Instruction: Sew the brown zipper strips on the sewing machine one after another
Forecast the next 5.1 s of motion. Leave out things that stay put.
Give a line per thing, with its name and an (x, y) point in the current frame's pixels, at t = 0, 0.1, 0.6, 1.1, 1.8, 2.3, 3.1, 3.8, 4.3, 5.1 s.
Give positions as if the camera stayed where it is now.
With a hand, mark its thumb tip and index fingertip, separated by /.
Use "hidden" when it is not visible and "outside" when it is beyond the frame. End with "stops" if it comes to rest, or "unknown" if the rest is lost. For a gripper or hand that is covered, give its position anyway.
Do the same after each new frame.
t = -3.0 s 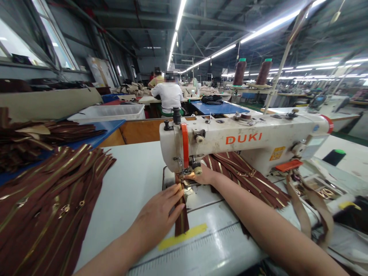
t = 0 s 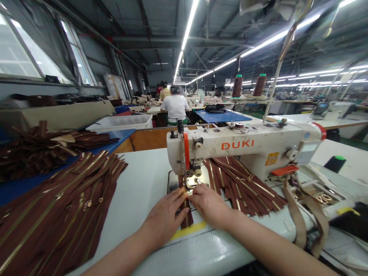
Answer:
brown zipper strip with gold teeth: (186, 209) (186, 207) (185, 203) (185, 204) (185, 201) (186, 202) (184, 201) (185, 200) (185, 199) (183, 187)
left hand: (185, 208)/(186, 195) (186, 216)/(187, 201) (186, 236)/(194, 224) (187, 236)/(195, 228) (185, 232)/(197, 226) (186, 231)/(196, 228) (183, 235)/(196, 225) (184, 236)/(197, 223) (185, 232)/(197, 222) (186, 208)/(190, 198)
right hand: (192, 201)/(189, 203) (195, 206)/(191, 208) (199, 229)/(195, 234) (197, 231)/(195, 234) (199, 236)/(194, 232) (200, 233)/(193, 229) (194, 202)/(190, 204) (191, 209)/(190, 210) (190, 207)/(192, 208) (190, 196)/(190, 199)

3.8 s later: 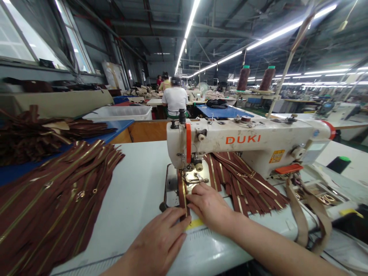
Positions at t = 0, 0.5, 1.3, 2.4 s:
brown zipper strip with gold teeth: (183, 195) (183, 194) (182, 182) (181, 177)
left hand: (181, 233)/(195, 220) (183, 229)/(196, 218) (184, 203)/(189, 193) (181, 191)/(183, 184)
right hand: (189, 205)/(189, 205) (189, 203)/(190, 204) (189, 192)/(189, 194) (189, 190)/(189, 192)

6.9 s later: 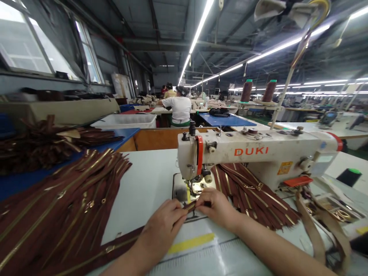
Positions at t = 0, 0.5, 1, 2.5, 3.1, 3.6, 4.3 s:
brown zipper strip with gold teeth: (124, 242) (122, 246) (121, 247) (186, 243) (191, 247) (193, 248) (193, 240)
left hand: (184, 214)/(189, 217) (182, 214)/(189, 216) (181, 217)/(193, 214) (180, 229)/(197, 223) (181, 227)/(197, 215) (183, 223)/(195, 210) (187, 210)/(196, 202)
right hand: (198, 208)/(196, 211) (200, 205)/(198, 210) (200, 205)/(199, 208) (197, 204)/(196, 208) (202, 209)/(198, 213) (198, 226)/(200, 230) (198, 216)/(200, 217)

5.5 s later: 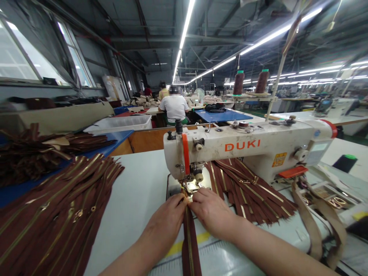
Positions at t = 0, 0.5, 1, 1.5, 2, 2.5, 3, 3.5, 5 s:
brown zipper strip with gold teeth: (190, 242) (189, 242) (187, 227) (189, 229) (190, 235) (191, 236) (192, 244) (189, 232) (192, 255)
right hand: (192, 211)/(192, 212) (192, 208)/(193, 211) (191, 209)/(191, 212) (201, 233)/(195, 237) (201, 233)/(196, 243) (198, 236)/(193, 241) (197, 244)/(194, 243) (192, 236)/(193, 235) (198, 241)/(195, 239)

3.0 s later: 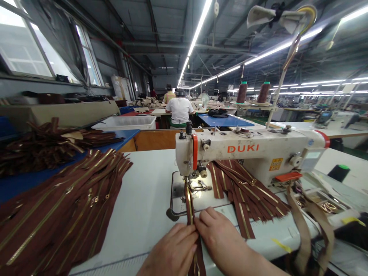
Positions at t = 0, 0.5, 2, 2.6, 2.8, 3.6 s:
brown zipper strip with gold teeth: (194, 232) (191, 223) (194, 242) (193, 229) (192, 224) (189, 224)
left hand: (192, 244)/(202, 244) (185, 224)/(196, 226) (188, 225)/(198, 224) (187, 205)/(194, 204) (187, 202)/(193, 198) (187, 202)/(192, 197)
right hand: (199, 234)/(196, 233) (194, 228)/(195, 227) (200, 231)/(197, 230) (197, 208)/(195, 209) (196, 203)/(194, 204) (195, 201)/(192, 199)

